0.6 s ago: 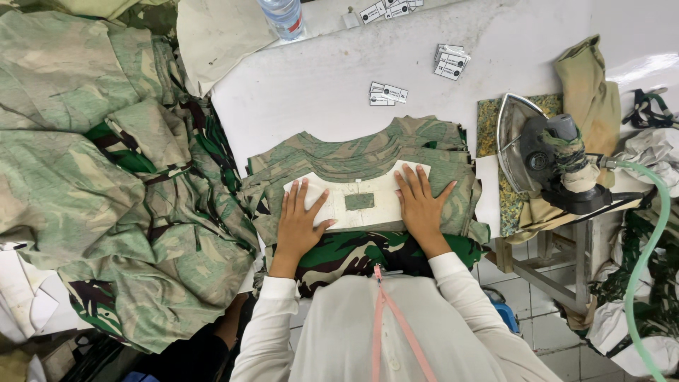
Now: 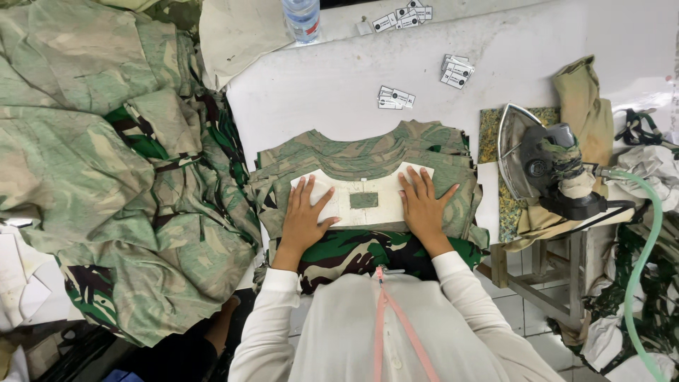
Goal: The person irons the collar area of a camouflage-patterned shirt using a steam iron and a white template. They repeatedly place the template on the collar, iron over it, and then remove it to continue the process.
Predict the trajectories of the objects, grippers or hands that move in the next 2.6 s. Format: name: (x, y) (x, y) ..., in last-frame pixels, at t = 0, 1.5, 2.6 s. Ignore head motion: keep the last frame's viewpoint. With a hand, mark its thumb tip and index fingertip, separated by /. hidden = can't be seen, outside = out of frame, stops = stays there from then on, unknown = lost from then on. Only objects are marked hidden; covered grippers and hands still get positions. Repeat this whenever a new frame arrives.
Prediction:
left hand: (341, 220)/(334, 189) (341, 224)/(352, 200) (341, 224)/(355, 203)
right hand: (401, 191)/(399, 177) (371, 196)/(373, 194) (537, 146)/(562, 130)

